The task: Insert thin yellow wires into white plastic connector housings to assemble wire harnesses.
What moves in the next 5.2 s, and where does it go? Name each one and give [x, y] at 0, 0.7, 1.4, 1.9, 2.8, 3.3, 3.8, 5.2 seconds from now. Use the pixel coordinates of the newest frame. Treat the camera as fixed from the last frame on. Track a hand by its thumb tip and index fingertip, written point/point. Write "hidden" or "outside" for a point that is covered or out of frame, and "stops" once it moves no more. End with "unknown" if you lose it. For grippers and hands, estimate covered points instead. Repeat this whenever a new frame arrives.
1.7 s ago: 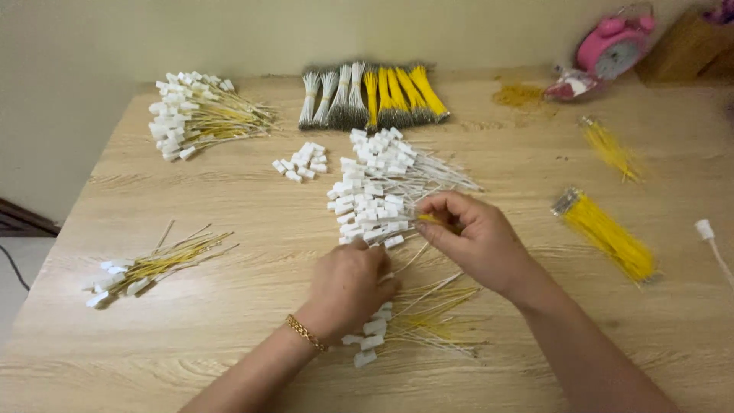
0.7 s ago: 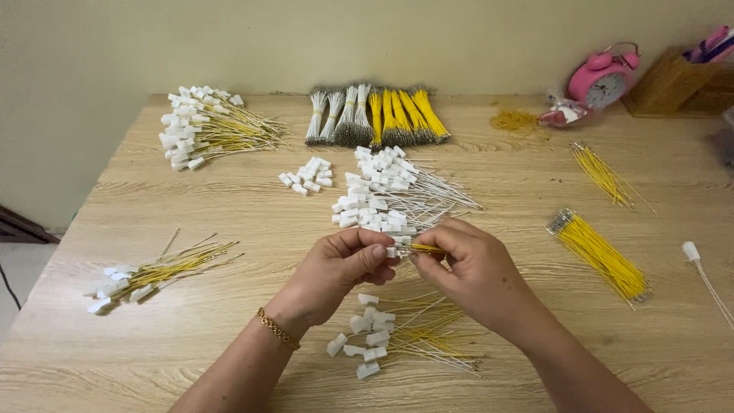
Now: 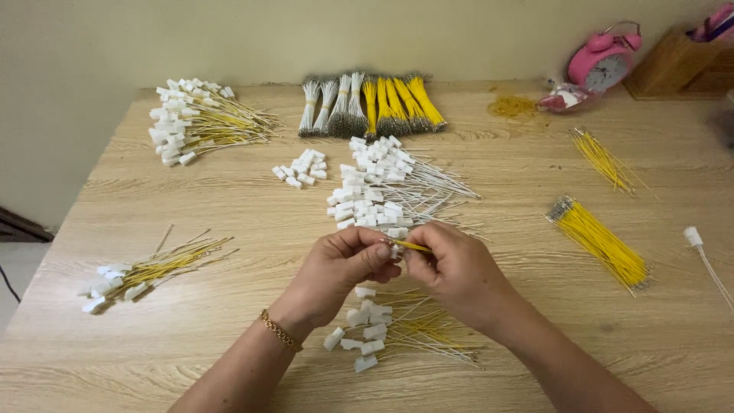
small bunch of thin yellow wires: [413, 247] [461, 206] [442, 243] [428, 252] [426, 246] [413, 262] [454, 221] [451, 221]
white connector with white wire: [392, 250] [382, 312] [394, 318] stops
white connector with white wire: hidden [388, 249] [383, 242] [381, 254] [386, 260] [386, 265] [370, 298] [368, 296]
left hand: [386, 248]/[389, 245] [390, 291]/[390, 285] [380, 248]/[380, 241] [380, 266]/[387, 248] [384, 265]/[388, 251] [387, 270]/[389, 256] [377, 313]/[380, 300] [371, 198]/[374, 191]
right hand: [406, 259]/[408, 255] [454, 221]/[444, 207] [428, 257]/[421, 248] [425, 263]/[416, 254] [419, 264]/[406, 261] [409, 272]/[401, 264] [452, 222]/[440, 232] [439, 228]/[430, 223]

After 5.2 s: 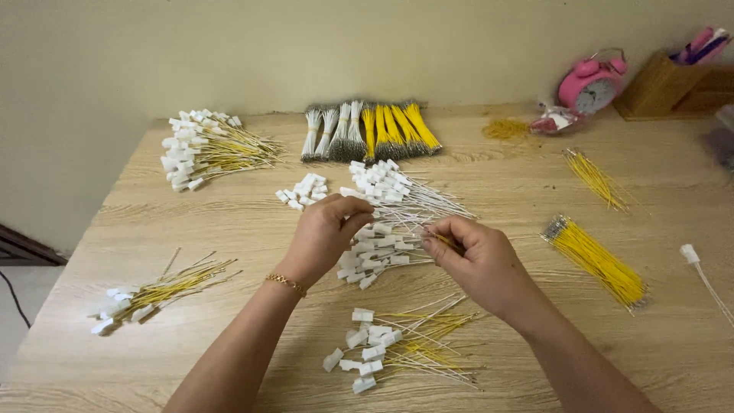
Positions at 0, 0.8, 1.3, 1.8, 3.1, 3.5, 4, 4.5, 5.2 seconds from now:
small bunch of thin yellow wires: [443, 239] [413, 257] [419, 257] [406, 269] [452, 234] [445, 240] [421, 254] [412, 259] [411, 269]
white connector with white wire: [374, 213] [380, 260] [376, 264] [382, 272] [376, 299] stops
white connector with white wire: hidden hidden hidden hidden [383, 225] [384, 224] [375, 258] [379, 262] [385, 273]
left hand: [368, 218]/[371, 211] [367, 263]/[378, 250] [368, 264]/[374, 252] [377, 269]/[380, 262] [378, 227]/[383, 222] [385, 242]/[387, 224] [369, 264]/[373, 249] [374, 266]/[377, 250] [385, 280]/[385, 261]
right hand: [432, 245]/[424, 241] [402, 264]/[404, 264] [407, 271]/[404, 267] [400, 275]/[404, 275] [451, 243]/[442, 234] [432, 246]/[426, 244] [409, 263]/[405, 265] [405, 269]/[397, 269] [406, 278]/[405, 280]

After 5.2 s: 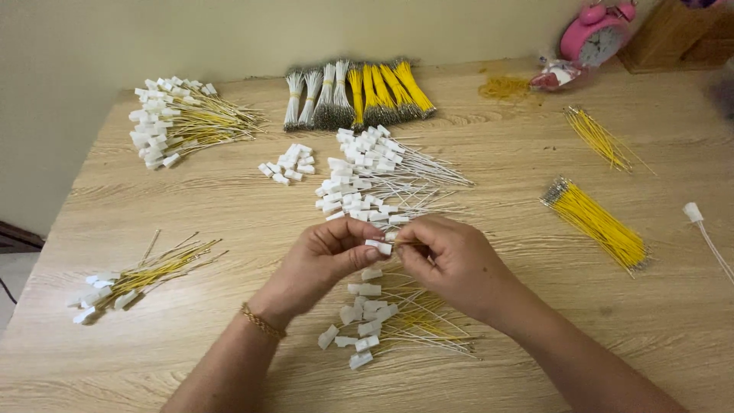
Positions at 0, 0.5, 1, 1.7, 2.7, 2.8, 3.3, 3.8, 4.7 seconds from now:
small bunch of thin yellow wires: [407, 242] [441, 233] [474, 224] [427, 236] [412, 246] [412, 246] [407, 256] hidden hidden
white connector with white wire: [380, 248] [371, 294] [366, 293] [366, 293] [366, 293] [366, 293] [366, 293] hidden hidden
white connector with white wire: hidden hidden [408, 219] [388, 240] [380, 247] [381, 251] [386, 257] hidden hidden
left hand: [380, 255]/[380, 235] [396, 230]/[394, 220] [405, 226]/[400, 216] [393, 253]/[392, 227] [376, 252]/[378, 237] [375, 255]/[380, 240] [383, 264]/[385, 249] [399, 206]/[392, 205] [375, 232]/[384, 214]
right hand: [402, 252]/[402, 253] [397, 296]/[392, 290] [471, 229]/[460, 217] [418, 244]/[413, 239] [411, 254]/[401, 253] [411, 256]/[405, 256] [408, 258]/[403, 265] [420, 277]/[420, 277] [602, 194]/[605, 200]

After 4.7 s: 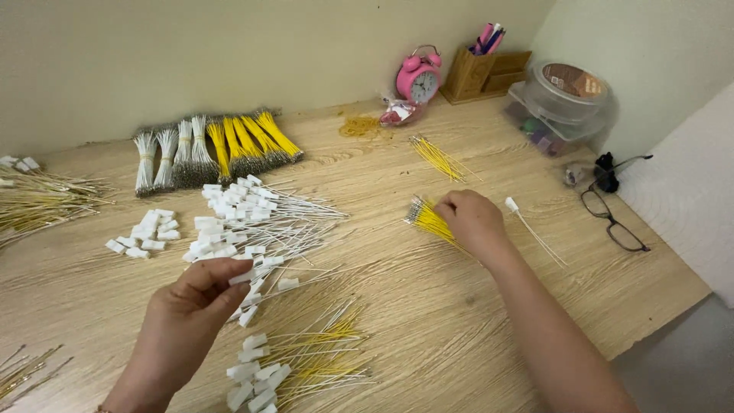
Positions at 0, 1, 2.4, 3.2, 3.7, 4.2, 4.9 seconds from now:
small bunch of thin yellow wires: [436, 211] [367, 229] [281, 277] [285, 281] [281, 285] [296, 259] [317, 250]
white connector with white wire: [242, 276] [246, 295] [252, 296] [252, 295] [252, 300] [243, 317] hidden
white connector with white wire: hidden hidden hidden hidden hidden [267, 293] [279, 285]
left hand: [244, 293]/[251, 272] [237, 298]/[252, 289] [242, 296]/[251, 294] [234, 288]/[248, 288] [235, 289]/[249, 292] [245, 324]/[245, 316] [279, 291]/[274, 282]
right hand: [439, 208]/[444, 211] [365, 233]/[373, 252] [264, 292]/[266, 292] [276, 296]/[270, 295] [274, 301]/[269, 299] [299, 265]/[285, 268] [306, 262]/[306, 261]

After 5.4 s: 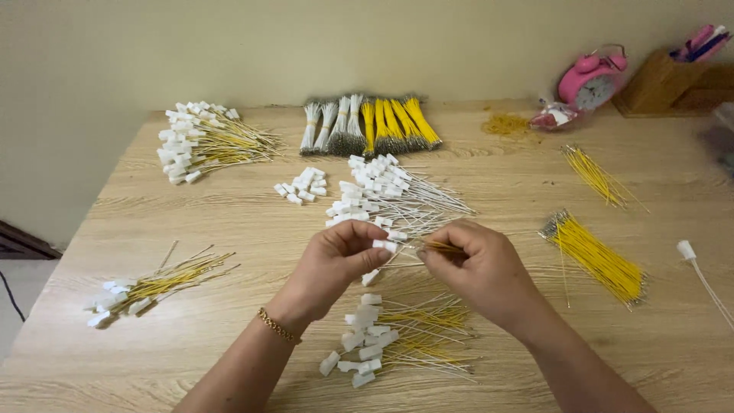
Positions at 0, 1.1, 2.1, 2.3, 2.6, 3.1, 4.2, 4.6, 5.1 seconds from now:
small bunch of thin yellow wires: [439, 245] [417, 259] [408, 257] [395, 279] [389, 287] [406, 274] [428, 256] stops
white connector with white wire: [385, 247] [382, 257] [380, 262] [373, 284] [372, 299] [378, 300] hidden hidden hidden
white connector with white wire: hidden hidden hidden hidden [354, 271] [348, 258] [389, 273] [384, 267] [386, 267]
left hand: [394, 255]/[388, 235] [391, 264]/[384, 247] [385, 266]/[378, 254] [367, 295]/[366, 265] [352, 283]/[353, 268] [346, 267]/[350, 255] [379, 263]/[386, 265] [372, 254]/[383, 258] [371, 255]/[383, 260]
right hand: [424, 264]/[422, 256] [415, 268]/[403, 267] [397, 266]/[397, 270] [403, 284]/[399, 296] [401, 295]/[396, 303] [408, 280]/[397, 282] [409, 274]/[409, 271] stops

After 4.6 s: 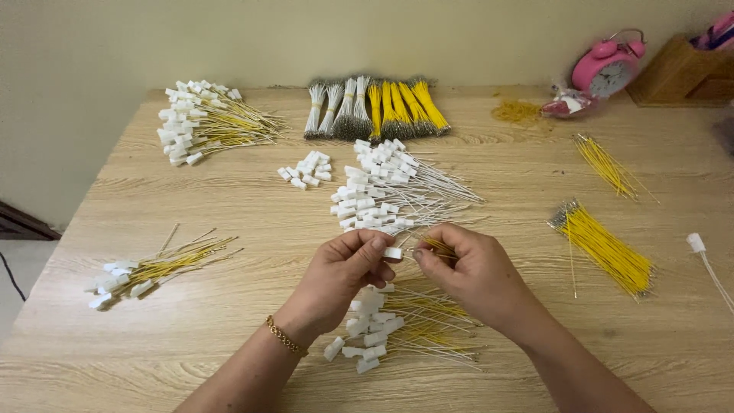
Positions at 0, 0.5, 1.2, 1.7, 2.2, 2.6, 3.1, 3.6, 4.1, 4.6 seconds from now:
small bunch of thin yellow wires: [438, 245] [436, 247] [420, 248] [455, 223] [439, 234] [446, 225] [445, 228] [462, 227] [444, 238] [413, 251]
pile of white connectors with yellow and white wires: [395, 327] [395, 327] [395, 327] [408, 319] [375, 342] [216, 349] [143, 316] stops
white connector with white wire: hidden hidden hidden hidden hidden hidden hidden hidden [396, 239] [382, 255]
left hand: [380, 238]/[391, 244] [380, 240]/[391, 245] [382, 243]/[388, 249] [418, 354]/[411, 287] [370, 360]/[379, 331] [222, 366]/[229, 341] [165, 340]/[159, 298] [399, 238]/[400, 226] [398, 249]/[397, 237] [383, 259]/[384, 248]
right hand: [421, 262]/[417, 258] [422, 260]/[413, 257] [411, 260]/[407, 262] [453, 235]/[439, 230] [447, 243]/[434, 240] [448, 236]/[437, 226] [436, 240]/[429, 227] [449, 229]/[448, 224] [432, 246]/[428, 236] [394, 258]/[390, 252]

